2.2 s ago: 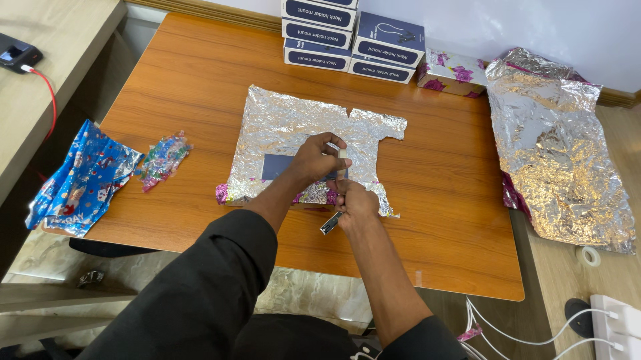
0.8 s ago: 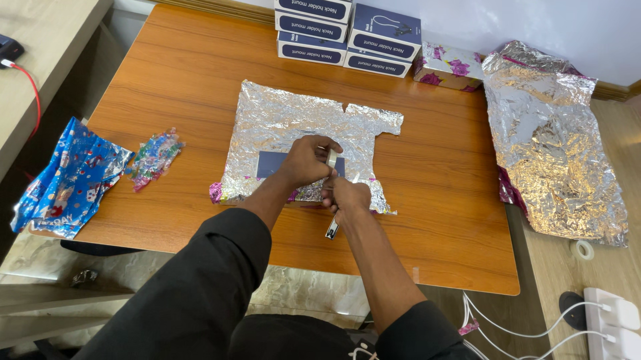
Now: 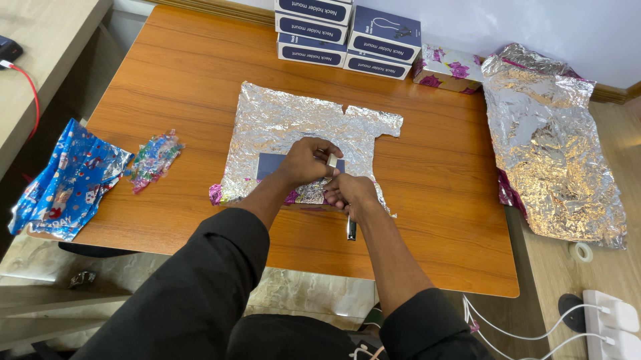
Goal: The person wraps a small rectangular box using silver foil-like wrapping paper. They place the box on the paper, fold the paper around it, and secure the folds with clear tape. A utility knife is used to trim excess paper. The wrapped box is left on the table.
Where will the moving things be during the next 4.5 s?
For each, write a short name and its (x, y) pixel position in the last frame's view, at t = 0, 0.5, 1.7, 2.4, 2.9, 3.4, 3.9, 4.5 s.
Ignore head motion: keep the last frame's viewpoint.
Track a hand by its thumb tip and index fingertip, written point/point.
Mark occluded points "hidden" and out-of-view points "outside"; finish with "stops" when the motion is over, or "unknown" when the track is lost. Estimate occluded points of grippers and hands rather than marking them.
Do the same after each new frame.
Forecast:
right hand: (331, 185)/(328, 190) (319, 189)/(328, 183) (315, 196)/(327, 188) (314, 197)/(326, 183) (317, 197)/(326, 182) (316, 197)/(326, 180) (315, 195)/(329, 190) (321, 194)/(328, 182)

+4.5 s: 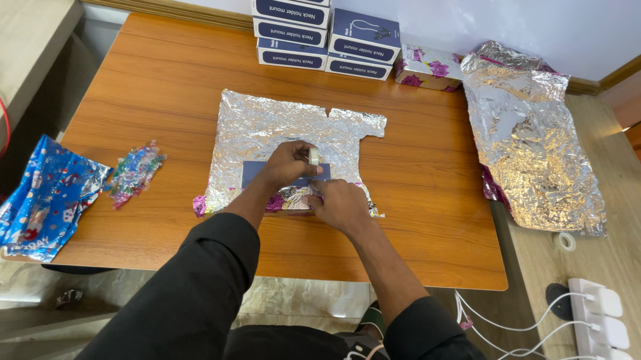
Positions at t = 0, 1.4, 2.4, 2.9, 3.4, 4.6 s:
small roll of clear tape: (314, 157) (313, 157) (309, 156) (308, 159) (306, 158) (299, 149)
left hand: (320, 172)/(317, 153) (318, 173)/(316, 153) (317, 169)/(314, 154) (316, 169)/(314, 155) (313, 169)/(313, 154) (310, 155)/(309, 152)
right hand: (308, 199)/(314, 186) (322, 179)/(321, 178) (316, 192)/(312, 183) (313, 195)/(314, 181) (311, 195)/(313, 177) (299, 193)/(312, 174)

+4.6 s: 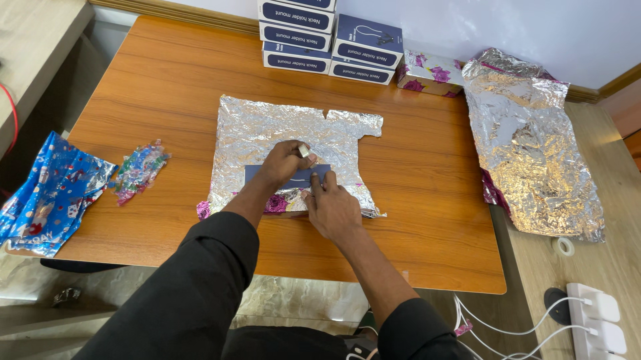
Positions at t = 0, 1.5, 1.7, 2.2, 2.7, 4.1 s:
small roll of clear tape: (302, 151) (309, 153) (310, 154) (323, 157) (333, 157) (393, 178)
metal utility knife: hidden (331, 212) (332, 214) (346, 223) (364, 182) (414, 201)
left hand: (312, 157)/(312, 154) (320, 159)/(313, 152) (325, 162)/(312, 149) (336, 167)/(321, 152) (344, 159)/(339, 158) (306, 187)/(302, 164)
right hand: (302, 194)/(315, 176) (322, 171)/(329, 167) (326, 173)/(334, 170) (339, 179)/(343, 176) (343, 179)/(344, 164) (346, 187)/(347, 174)

